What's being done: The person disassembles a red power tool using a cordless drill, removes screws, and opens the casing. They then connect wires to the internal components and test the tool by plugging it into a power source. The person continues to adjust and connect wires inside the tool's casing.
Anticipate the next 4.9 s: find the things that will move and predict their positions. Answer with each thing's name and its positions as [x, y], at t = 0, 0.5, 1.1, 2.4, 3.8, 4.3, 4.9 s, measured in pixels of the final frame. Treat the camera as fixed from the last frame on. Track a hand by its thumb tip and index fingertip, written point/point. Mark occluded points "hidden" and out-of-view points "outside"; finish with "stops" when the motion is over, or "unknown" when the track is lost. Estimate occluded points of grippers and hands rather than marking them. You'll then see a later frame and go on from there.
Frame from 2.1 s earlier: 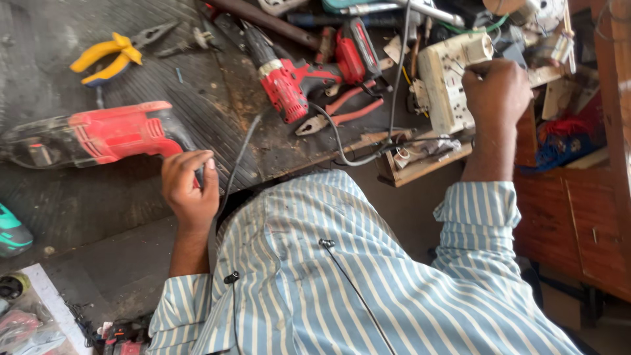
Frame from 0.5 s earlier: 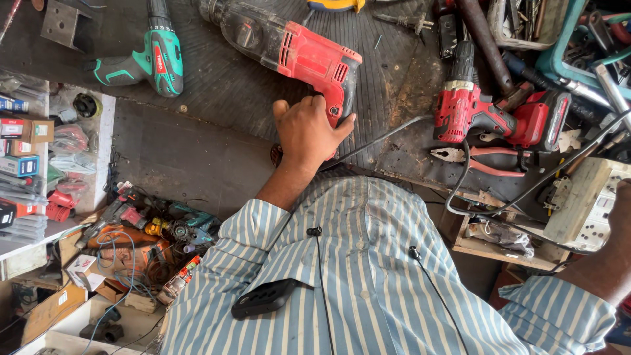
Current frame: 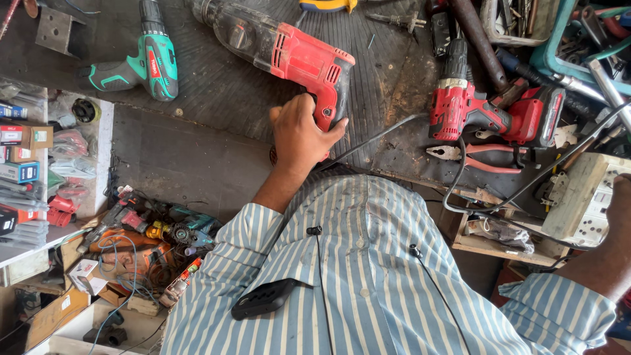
red corded hammer drill: [286, 53] [291, 52] [273, 50] [287, 52] [286, 55] [291, 57] [278, 46]
green cordless drill: [154, 63] [154, 63] [154, 63] [154, 63] [154, 63] [162, 64] [427, 132]
red and black handle cover: [344, 87] [346, 85] [333, 94] [341, 93] [341, 106] [349, 109] [340, 111]
left hand: [345, 122]/[315, 112] [344, 124]/[313, 114] [332, 124]/[304, 115] [313, 112]/[300, 120] [245, 44]/[236, 27] [154, 95]/[147, 41] [340, 89]/[335, 46]

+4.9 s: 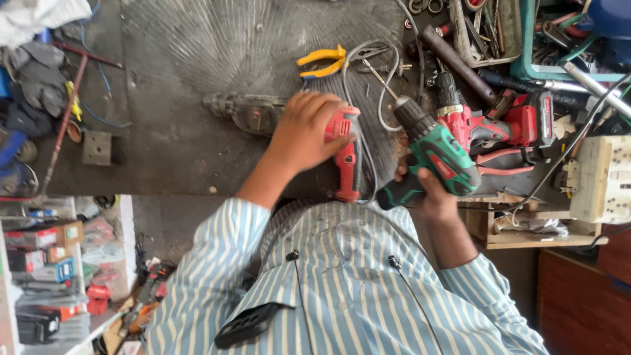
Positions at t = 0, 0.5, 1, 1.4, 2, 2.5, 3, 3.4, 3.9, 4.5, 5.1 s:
red corded hammer drill: [294, 118] [276, 119] [269, 130] [268, 130] [268, 125] [270, 121] [277, 126] [276, 118] [274, 116] [272, 122] [233, 112]
green cordless drill: [440, 158] [473, 166] [457, 183] [454, 178] [463, 172] [485, 160] [500, 163] [472, 171] [474, 172] [470, 168] [429, 162]
red and black handle cover: [358, 158] [343, 136] [342, 151] [343, 150] [343, 144] [345, 143] [348, 147] [353, 140] [352, 139] [351, 144] [308, 136]
left hand: [353, 139]/[340, 106] [349, 132]/[328, 118] [341, 152]/[323, 141] [340, 145]/[326, 136] [340, 141]/[328, 120] [338, 141]/[336, 127] [335, 121]/[332, 106] [345, 107]/[335, 110] [341, 103]/[325, 120] [333, 109]/[321, 128] [292, 91]/[273, 119]
right hand: [422, 173]/[406, 147] [461, 190]/[447, 144] [451, 202]/[438, 159] [454, 207]/[432, 150] [445, 202]/[430, 148] [474, 188]/[453, 134] [491, 187]/[474, 137] [469, 192]/[449, 169] [470, 191]/[451, 175] [464, 185]/[452, 182] [429, 178]/[408, 168]

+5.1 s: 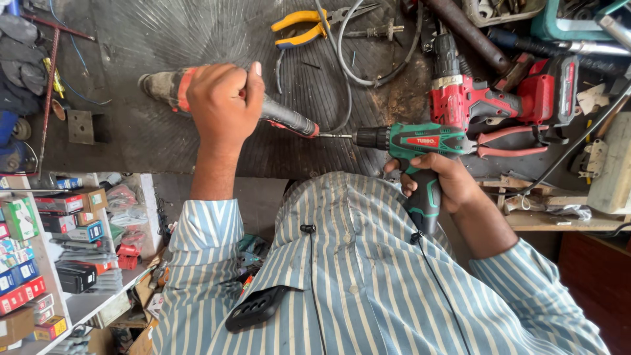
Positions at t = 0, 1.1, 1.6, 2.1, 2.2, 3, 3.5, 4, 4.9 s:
red corded hammer drill: [195, 91] [183, 92] [212, 147] [215, 149] [215, 150] [211, 152] [212, 150] [208, 148] [203, 152]
green cordless drill: [422, 141] [422, 146] [431, 161] [408, 150] [406, 151] [398, 150] [402, 147] [439, 146] [420, 186]
red and black handle cover: [281, 115] [274, 115] [288, 144] hidden hidden hidden hidden hidden hidden
left hand: [259, 65]/[239, 97] [269, 98]/[245, 88] [275, 175]/[272, 145] [315, 125]/[291, 98] [313, 120]/[293, 100] [305, 120]/[287, 97] [306, 116]/[287, 90] [317, 104]/[315, 97] [276, 132]/[245, 132]
right hand: [419, 160]/[400, 148] [417, 169]/[400, 151] [428, 183]/[412, 150] [406, 166]/[390, 152] [405, 167]/[389, 153] [397, 166]/[388, 158] [399, 164]/[387, 155] [436, 167]/[415, 158] [412, 208]/[407, 150]

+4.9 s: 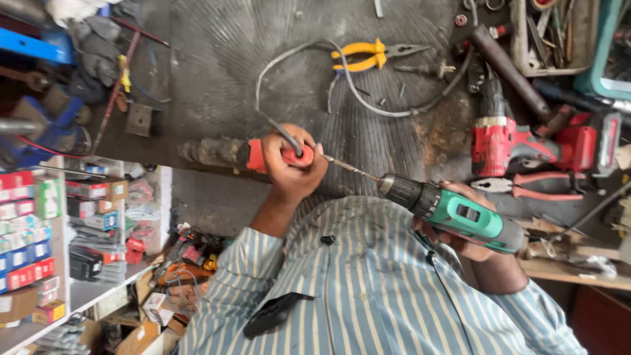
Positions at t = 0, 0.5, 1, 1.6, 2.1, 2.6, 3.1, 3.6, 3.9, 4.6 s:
red corded hammer drill: [256, 156] [277, 125] [274, 129] [271, 128] [267, 127] [269, 125] [272, 126] [272, 124] [271, 121] [280, 131]
green cordless drill: [458, 215] [459, 222] [419, 257] [411, 261] [402, 268] [405, 267] [418, 259] [421, 201] [415, 175] [419, 176]
left hand: [325, 147]/[299, 143] [333, 155]/[304, 144] [332, 178]/[286, 160] [323, 177]/[284, 148] [317, 180]/[285, 151] [319, 174]/[292, 145] [321, 172]/[320, 170] [315, 185]/[310, 178] [314, 182]/[311, 183] [368, 79]/[370, 72]
right hand: [448, 236]/[450, 179] [440, 242]/[444, 204] [418, 256]/[407, 234] [407, 260]/[397, 234] [403, 265]/[390, 239] [402, 263]/[394, 238] [413, 256]/[405, 231] [436, 209]/[422, 175] [434, 194]/[409, 155] [389, 108]/[384, 107]

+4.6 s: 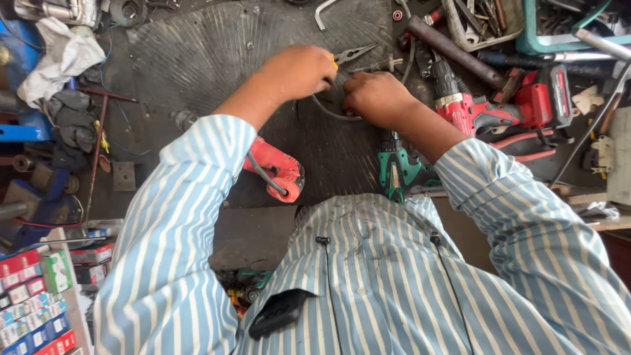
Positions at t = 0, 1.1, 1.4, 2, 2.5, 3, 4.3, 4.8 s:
red corded hammer drill: [258, 158] [258, 158] [258, 158] [255, 141] [265, 153] [266, 161] [240, 159] [268, 160]
red and black handle cover: hidden hidden hidden [292, 173] [296, 160] [288, 162] [292, 45] [292, 45]
left hand: [328, 88]/[328, 82] [201, 8]/outside [248, 187]/[237, 156] [270, 173]/[269, 154] [289, 177]/[275, 127] [283, 174]/[268, 144] [245, 183]/[211, 138] [242, 201]/[227, 149]
right hand: [355, 110]/[351, 110] [341, 52]/[333, 32] [326, 210]/[318, 162] [333, 159]/[309, 182] [290, 179]/[299, 131] [276, 181]/[275, 143] [365, 178]/[376, 139] [295, 196]/[284, 137]

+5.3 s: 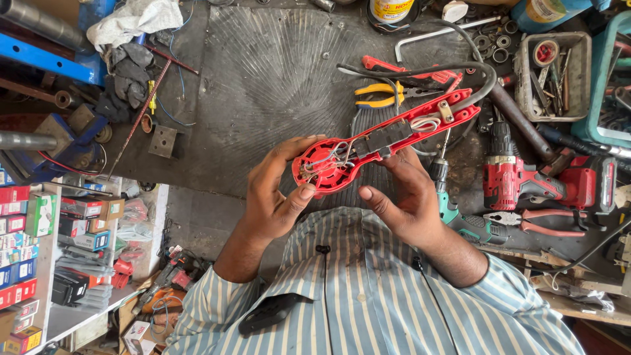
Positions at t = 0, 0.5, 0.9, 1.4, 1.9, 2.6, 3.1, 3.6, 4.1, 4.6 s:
red corded hammer drill: [340, 162] [346, 165] [339, 160] [335, 148] [337, 140] [332, 133] [333, 130] [334, 130] [352, 170] [367, 202]
left hand: [314, 188]/[311, 139] [323, 189]/[311, 151] [313, 174]/[311, 145] [312, 155]/[307, 125] [315, 145]/[310, 118] [306, 134]/[306, 105] [303, 125]/[292, 87] [307, 126]/[292, 88] [357, 211]/[314, 143] [370, 229]/[353, 173]
right hand: [363, 194]/[371, 155] [371, 186]/[370, 152] [390, 166]/[398, 170] [378, 132]/[366, 120] [385, 114]/[375, 108] [390, 115]/[380, 106] [392, 111]/[376, 92] [381, 108]/[375, 91] [400, 152]/[394, 143] [413, 180]/[406, 182]

